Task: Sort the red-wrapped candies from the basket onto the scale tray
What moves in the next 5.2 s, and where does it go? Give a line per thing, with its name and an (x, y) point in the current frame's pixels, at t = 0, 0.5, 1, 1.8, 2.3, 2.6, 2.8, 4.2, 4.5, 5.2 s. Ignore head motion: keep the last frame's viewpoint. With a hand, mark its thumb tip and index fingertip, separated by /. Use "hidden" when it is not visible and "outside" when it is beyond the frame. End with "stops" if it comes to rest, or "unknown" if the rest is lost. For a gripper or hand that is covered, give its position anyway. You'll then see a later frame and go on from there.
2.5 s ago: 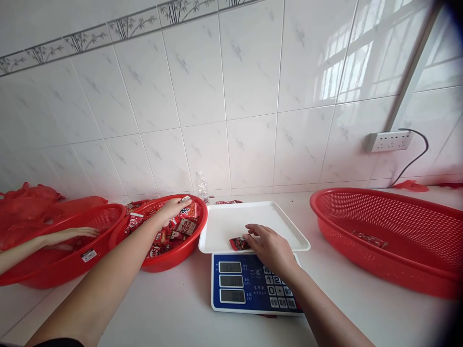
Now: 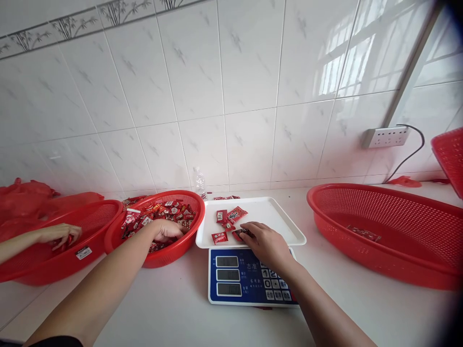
handful of red-wrapped candies: (228, 223) (228, 223) (228, 223) (228, 223) (228, 223) (228, 223) (228, 223) (226, 220) (213, 222) (224, 221)
pair of red candy packets: hidden hidden (206, 207) (218, 227) (214, 208) (221, 219) (220, 223) (192, 225) stops
right hand: (243, 231)/(239, 228) (242, 231)/(239, 228) (242, 231)/(239, 229) (233, 247)/(227, 235) (242, 231)/(239, 224) (243, 229)/(242, 227) (243, 230)/(242, 229) (234, 227)/(236, 210) (212, 235)/(213, 217) (272, 185)/(275, 182)

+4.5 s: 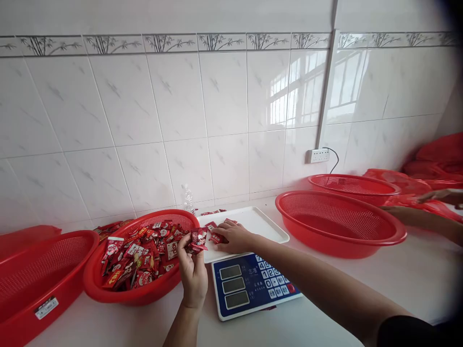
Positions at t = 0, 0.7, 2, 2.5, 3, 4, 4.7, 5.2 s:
handful of red-wrapped candies: (216, 234) (227, 230) (245, 229) hidden hidden hidden hidden hidden
pair of red candy packets: (197, 241) (196, 238) (201, 239) (208, 240) (214, 249) (228, 232) stops
left hand: (198, 245)/(190, 235) (197, 245)/(190, 235) (203, 246)/(195, 236) (209, 248)/(201, 237) (219, 251)/(208, 232) (187, 240)/(192, 241) (190, 261)/(180, 261) (180, 263)/(177, 263)
right hand: (213, 249)/(210, 231) (258, 195)/(259, 193) (231, 220)/(231, 215) (287, 200)/(290, 201) (218, 247)/(210, 240) (242, 240)/(236, 239) (251, 234)/(245, 236) (251, 233)/(244, 235)

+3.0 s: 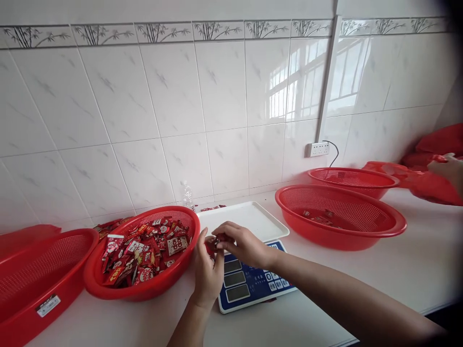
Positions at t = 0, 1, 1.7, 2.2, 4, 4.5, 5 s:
pair of red candy packets: (213, 245) (227, 228) (227, 228) (227, 228) (227, 228) (227, 228) hidden
bunch of red-wrapped candies: hidden hidden hidden hidden hidden (178, 218) (223, 205)
left hand: (219, 247)/(207, 229) (186, 237)/(192, 238) (190, 257)/(181, 258) (180, 259)/(177, 260) (173, 270)/(174, 268) (182, 216)/(178, 219) (223, 206)/(223, 208)
right hand: (218, 243)/(210, 236) (242, 235)/(236, 234) (251, 229)/(244, 231) (251, 228)/(244, 230) (251, 229)/(244, 232) (252, 229)/(245, 232) (249, 232)/(241, 231)

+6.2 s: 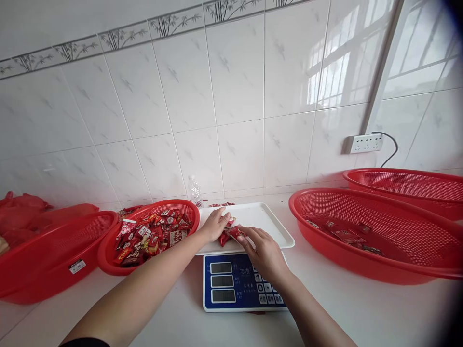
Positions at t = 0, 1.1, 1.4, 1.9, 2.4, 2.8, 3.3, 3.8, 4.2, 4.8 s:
left hand: (231, 212)/(227, 208) (235, 225)/(235, 221) (230, 218)/(232, 222) (176, 239)/(174, 238) unknown
right hand: (240, 236)/(236, 228) (243, 238)/(240, 239) (241, 240)/(237, 232) stops

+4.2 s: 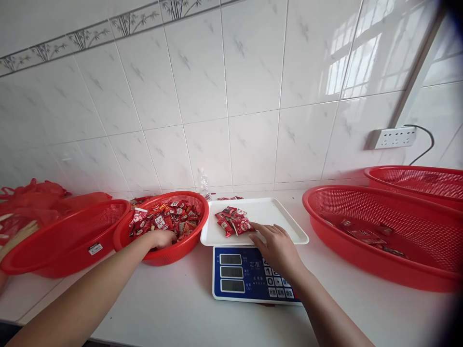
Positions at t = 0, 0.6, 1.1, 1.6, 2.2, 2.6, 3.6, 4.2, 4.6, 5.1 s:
bunch of red-wrapped candies: (233, 221) (233, 221) (238, 221) (240, 222) (245, 221) (235, 224) (236, 223) (241, 217) (230, 198) (103, 199)
red candy with yellow label: hidden (194, 204) (238, 221) (264, 218) (263, 218) (263, 217) (263, 218) (261, 218) stops
right hand: (252, 233)/(248, 224) (252, 233)/(248, 224) (250, 233)/(247, 215) (270, 218)/(268, 218) (271, 219)/(268, 217) (271, 218)/(269, 216) (268, 221)/(267, 219) (268, 220)/(269, 220) (269, 220)/(270, 220) (265, 222)/(268, 222)

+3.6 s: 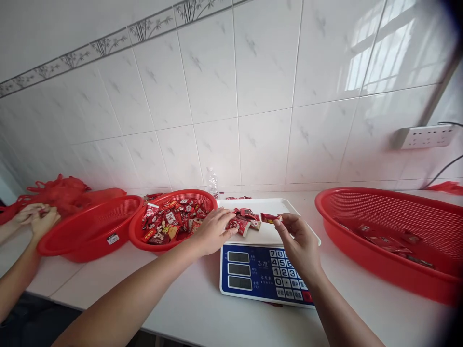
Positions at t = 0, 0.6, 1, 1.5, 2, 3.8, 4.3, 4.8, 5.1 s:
bunch of red-wrapped candies: (242, 222) (247, 217) (237, 197) (117, 195) hidden hidden hidden hidden hidden
red candy with yellow label: (269, 218) (268, 218) (268, 218) (265, 221) (268, 219) (248, 234) stops
handful of red candy packets: hidden hidden hidden hidden hidden (195, 225) (193, 209) (238, 223) (245, 223)
left hand: (238, 231)/(239, 218) (262, 224)/(251, 217) (246, 191)/(240, 198) (129, 194)/(122, 200) (201, 194)/(201, 189) (205, 223)/(202, 217) (195, 213)/(196, 208) (239, 219)/(236, 203) (242, 222)/(242, 211)
right hand: (274, 220)/(274, 219) (275, 219)/(276, 220) (276, 220)/(277, 219) (271, 222)/(274, 222) (275, 220)/(277, 220) (258, 230)/(254, 220) (259, 230)/(255, 221) (260, 230)/(255, 222) (255, 235)/(250, 227)

